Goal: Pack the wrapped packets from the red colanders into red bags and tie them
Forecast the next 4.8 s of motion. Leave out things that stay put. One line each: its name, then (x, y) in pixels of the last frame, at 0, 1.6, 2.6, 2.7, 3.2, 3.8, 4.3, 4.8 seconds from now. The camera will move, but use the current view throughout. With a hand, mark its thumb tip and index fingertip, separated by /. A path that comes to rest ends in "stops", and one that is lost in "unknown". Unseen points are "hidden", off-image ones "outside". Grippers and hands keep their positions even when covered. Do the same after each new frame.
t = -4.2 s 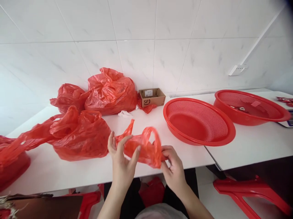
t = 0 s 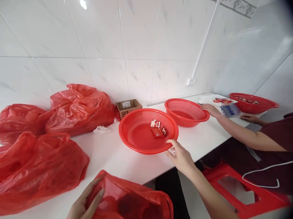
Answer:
small red plastic bag: (130, 198) (132, 182) (119, 176) (118, 176) (119, 174) (117, 175) (120, 172) (114, 176)
red plastic colander: (148, 130) (154, 123) stops
large red wrapped packet: (157, 132) (129, 160) (125, 160) stops
dark red packet with white emblem: hidden (164, 128) (163, 124) (161, 123) (121, 181) stops
small dark red packet: hidden (158, 131) (158, 131) (158, 131) (161, 134) (163, 136) (142, 128) (108, 180)
left hand: (102, 187)/(102, 173) (113, 169)/(103, 156) (103, 181)/(98, 169) (102, 183)/(93, 167) (98, 174)/(88, 164) (91, 176)/(81, 166) (87, 183)/(82, 172) (78, 190)/(72, 179)
right hand: (166, 150)/(166, 143) (126, 177)/(124, 160) (163, 127)/(159, 125) (160, 124)/(158, 123) (133, 132)/(129, 131) (165, 139)/(162, 135) (142, 131)/(145, 130) unknown

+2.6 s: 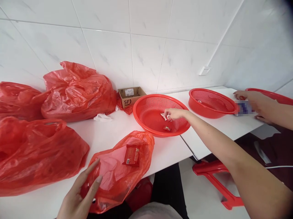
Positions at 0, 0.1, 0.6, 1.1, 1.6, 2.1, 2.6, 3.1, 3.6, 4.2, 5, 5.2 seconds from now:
small red plastic bag: (120, 170) (119, 171) (120, 170) (118, 170) (121, 168) (114, 171) (115, 172) (111, 179) (119, 181) (106, 171) (103, 155) (104, 169)
dark red packet with white emblem: (168, 117) (167, 116) (121, 174) (121, 174) (121, 174) (121, 174) (121, 174) (121, 174) hidden hidden hidden hidden
small dark red packet: (168, 128) (168, 128) (168, 130) (168, 130) (147, 121) (108, 175) (108, 175) (108, 175) hidden hidden hidden hidden
red and white wrapped packet: (163, 116) (163, 116) (163, 116) (163, 116) (160, 114) (157, 113) (155, 111) (112, 162) (120, 175) hidden hidden hidden
left hand: (103, 177)/(98, 161) (101, 179)/(92, 160) (96, 170)/(86, 156) (88, 172)/(78, 159) (83, 180)/(79, 165) (74, 187)/(69, 171) (77, 183)/(69, 168) (73, 185)/(54, 169) (81, 199)/(82, 185) (32, 151)/(41, 138) (34, 132)/(38, 114) (70, 138)/(82, 119)
right hand: (169, 121)/(165, 118) (167, 118)/(164, 116) (137, 124)/(132, 123) (169, 133)/(167, 129) (147, 124)/(150, 123) unknown

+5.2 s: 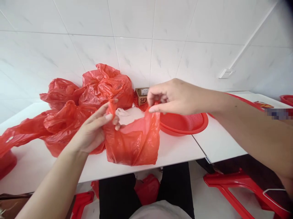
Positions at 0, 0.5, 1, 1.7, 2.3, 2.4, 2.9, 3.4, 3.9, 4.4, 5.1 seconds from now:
small red plastic bag: (133, 140) (138, 143) (137, 137) (140, 145) (135, 143) (137, 144) (140, 147) (143, 153) (144, 136) (147, 149) (140, 136)
left hand: (113, 114)/(118, 104) (137, 111)/(135, 119) (139, 121)/(140, 124) (132, 129)/(138, 120) (116, 123)/(128, 123) (121, 124)/(130, 121) (133, 141)/(139, 136) (137, 144)/(141, 139) (134, 128)/(135, 126) (142, 130)/(143, 132) (136, 127)/(138, 124)
right hand: (151, 111)/(155, 111) (136, 112)/(130, 108) (138, 118)/(133, 117) (142, 118)/(142, 124) (136, 111)/(135, 116) (135, 114)/(133, 117) (148, 124)/(142, 121) (150, 131)/(145, 128) (146, 123)/(137, 115) (134, 119)/(124, 114) (142, 120)/(141, 121)

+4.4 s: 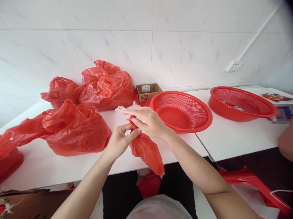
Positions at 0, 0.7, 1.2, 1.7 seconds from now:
small red plastic bag: (146, 149) (139, 136) (138, 141) (135, 142)
left hand: (141, 129)/(142, 131) (135, 126)/(138, 123) (136, 133)/(136, 129) (137, 128)/(136, 128)
right hand: (133, 118)/(123, 113) (141, 119)/(140, 120) (138, 130)/(135, 122) (134, 137)/(129, 126)

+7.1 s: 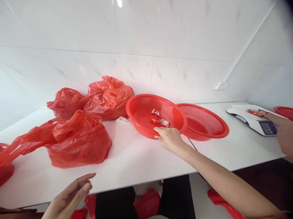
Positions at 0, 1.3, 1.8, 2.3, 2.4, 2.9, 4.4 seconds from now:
small red plastic bag: (34, 137) (45, 108) (107, 137) (145, 152) (145, 152) (139, 161) (133, 161)
red plastic colander: (156, 116) (188, 126) stops
left hand: (89, 186)/(93, 176) (40, 121)/(37, 113) (80, 143)/(85, 137) (120, 152)/(123, 155) (113, 151)/(115, 155) (127, 152)/(126, 146) (107, 160)/(106, 147)
right hand: (160, 135)/(155, 134) (109, 186)/(104, 177) unknown

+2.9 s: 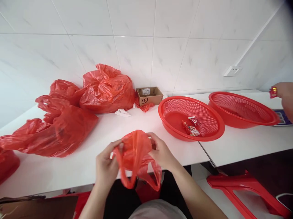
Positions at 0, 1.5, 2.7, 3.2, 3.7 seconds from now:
small red plastic bag: (136, 155) (132, 154) (144, 159) (146, 156) (146, 153)
small orange-red packet: (185, 126) (185, 126) hidden (175, 110) (143, 144)
red packet with white print: (194, 131) (194, 131) (194, 131) (194, 131) (185, 128)
left hand: (123, 146)/(122, 140) (106, 153)/(104, 141) (120, 159)/(116, 144) (126, 153)/(121, 140) (128, 155)/(122, 141)
right hand: (148, 147)/(144, 138) (160, 149)/(159, 151) (179, 125)/(179, 122) (174, 117)/(172, 113) (174, 124)/(170, 116)

